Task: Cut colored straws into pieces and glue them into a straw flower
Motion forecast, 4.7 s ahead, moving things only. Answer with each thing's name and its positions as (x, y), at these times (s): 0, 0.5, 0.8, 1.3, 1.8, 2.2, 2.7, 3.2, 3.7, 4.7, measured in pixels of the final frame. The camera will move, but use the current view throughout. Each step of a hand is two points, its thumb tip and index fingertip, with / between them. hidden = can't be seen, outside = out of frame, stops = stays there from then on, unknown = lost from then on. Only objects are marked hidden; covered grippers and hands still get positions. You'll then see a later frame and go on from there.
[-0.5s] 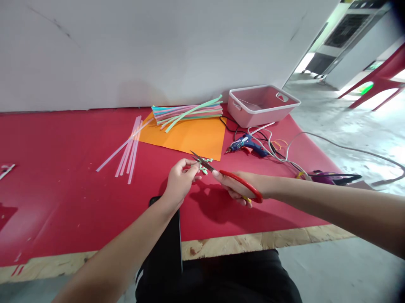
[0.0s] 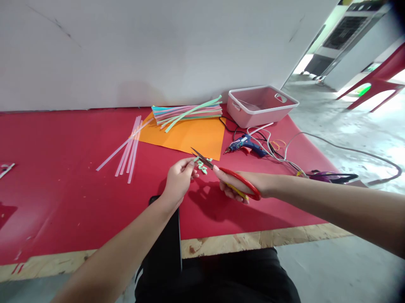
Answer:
scissors with red and yellow handles: (222, 173) (223, 173) (221, 175) (220, 175) (220, 177) (220, 175) (233, 165) (214, 137) (184, 134) (184, 135)
left hand: (196, 161)/(196, 159) (196, 160)/(188, 159) (197, 162)/(188, 160) (198, 164)/(190, 162) (198, 164)/(191, 163) (198, 163)/(191, 162) (189, 154)/(189, 154) (177, 206)/(168, 192) (174, 202)/(169, 190) (172, 203)/(170, 191)
right hand: (213, 166)/(225, 191) (214, 168)/(226, 193) (213, 170)/(227, 194) (210, 172)/(231, 193) (210, 177)/(232, 194) (211, 171)/(228, 194) (227, 158)/(232, 183) (220, 145)/(220, 138) (190, 137)/(189, 132) (241, 96)/(241, 95)

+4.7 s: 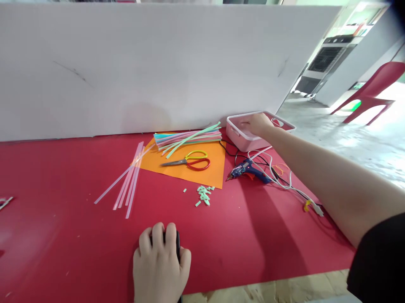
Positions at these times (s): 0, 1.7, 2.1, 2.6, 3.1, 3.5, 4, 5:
blue hot glue gun: (247, 168) (268, 158) (267, 177) (266, 175) (266, 178) (247, 185) (247, 190) (247, 190)
thin white wire: hidden (186, 210) (199, 223) (197, 233) (202, 220) (211, 219) (207, 208) (190, 198)
thin white wire: hidden hidden hidden hidden hidden (213, 221) (221, 222) (234, 215)
left hand: (174, 244)/(172, 228) (189, 191)/(194, 186) (208, 203)/(207, 203) (209, 203)/(209, 204) (200, 194)/(200, 193) (199, 192)/(194, 192) (198, 192)/(191, 192) (184, 187)/(179, 189)
right hand: (240, 123)/(240, 121) (267, 173)/(265, 171) (254, 188)/(254, 184) (250, 190)/(252, 189) (250, 187)/(249, 183) (265, 193)/(253, 181) (229, 234)/(226, 234) (250, 227)/(249, 226)

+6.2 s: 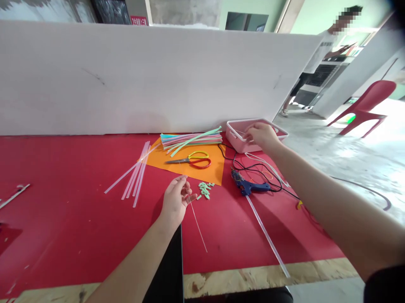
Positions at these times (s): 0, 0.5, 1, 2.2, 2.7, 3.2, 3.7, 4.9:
blue hot glue gun: (243, 183) (241, 184) (258, 186) (247, 190) (248, 190) (249, 191) (249, 189) (246, 166)
thin white wire: (194, 210) (196, 210) (195, 227) (194, 226) (194, 229) (192, 231) (191, 234) (189, 233)
left hand: (188, 179)/(185, 179) (196, 182)/(194, 179) (212, 194)/(211, 198) (212, 193)/(209, 200) (212, 194)/(209, 201) (212, 194)/(209, 201) (209, 193)/(207, 201) (207, 192)/(204, 199)
right hand: (246, 137)/(245, 136) (260, 192)/(248, 183) (245, 196)/(244, 192) (244, 203)/(244, 201) (245, 203)/(246, 201) (244, 203)/(247, 202) (245, 201)/(247, 201) (247, 190)/(246, 175)

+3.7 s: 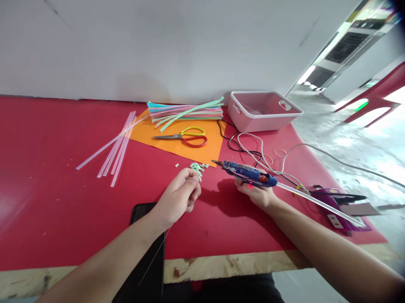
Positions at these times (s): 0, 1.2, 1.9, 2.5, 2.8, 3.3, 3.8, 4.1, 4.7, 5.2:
blue hot glue gun: (248, 173) (249, 144) (251, 170) (252, 169) (253, 169) (256, 173) (259, 169) stops
thin white wire: (172, 222) (170, 221) (176, 219) (178, 215) (179, 213) (174, 188) (170, 183) (167, 182) (166, 179) (166, 178)
left hand: (199, 176)/(196, 185) (196, 174)/(192, 183) (204, 177)/(201, 185) (204, 179)/(202, 187) (205, 181)/(204, 187) (201, 183)/(205, 182) (196, 182)/(198, 181) (196, 180)/(197, 178) (194, 178)/(196, 175) (194, 178)/(197, 174)
right hand: (240, 186)/(242, 186) (245, 173)/(246, 156) (243, 184)/(242, 183) (246, 184)/(248, 184) (246, 184)/(248, 184) (251, 186)/(250, 177) (251, 183)/(257, 182) (251, 182)/(255, 180) (255, 183)/(259, 181) (254, 184)/(253, 181)

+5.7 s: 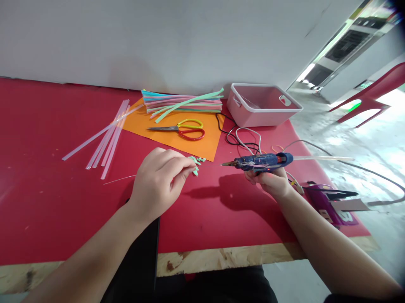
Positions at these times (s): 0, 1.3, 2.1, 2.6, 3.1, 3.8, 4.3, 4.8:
blue hot glue gun: (261, 162) (276, 166) (259, 166) (260, 168) stops
thin white wire: (160, 171) (176, 175) (192, 195) (193, 202) (192, 203) stops
left hand: (190, 170)/(193, 168) (201, 170)/(199, 170) (205, 173)/(202, 176) (208, 176)/(203, 181) (206, 176)/(203, 180) (209, 175)/(206, 179) (208, 174)/(205, 178) (207, 172)/(206, 178)
right hand: (255, 179)/(256, 178) (253, 177)/(256, 169) (246, 173)/(248, 174) (248, 174)/(249, 175) stops

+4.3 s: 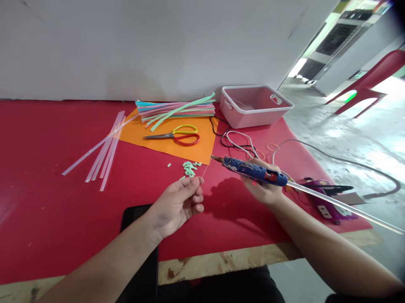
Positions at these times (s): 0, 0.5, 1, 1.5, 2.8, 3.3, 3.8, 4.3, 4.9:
thin white wire: (188, 212) (187, 212) (186, 215) (185, 215) (191, 224) stops

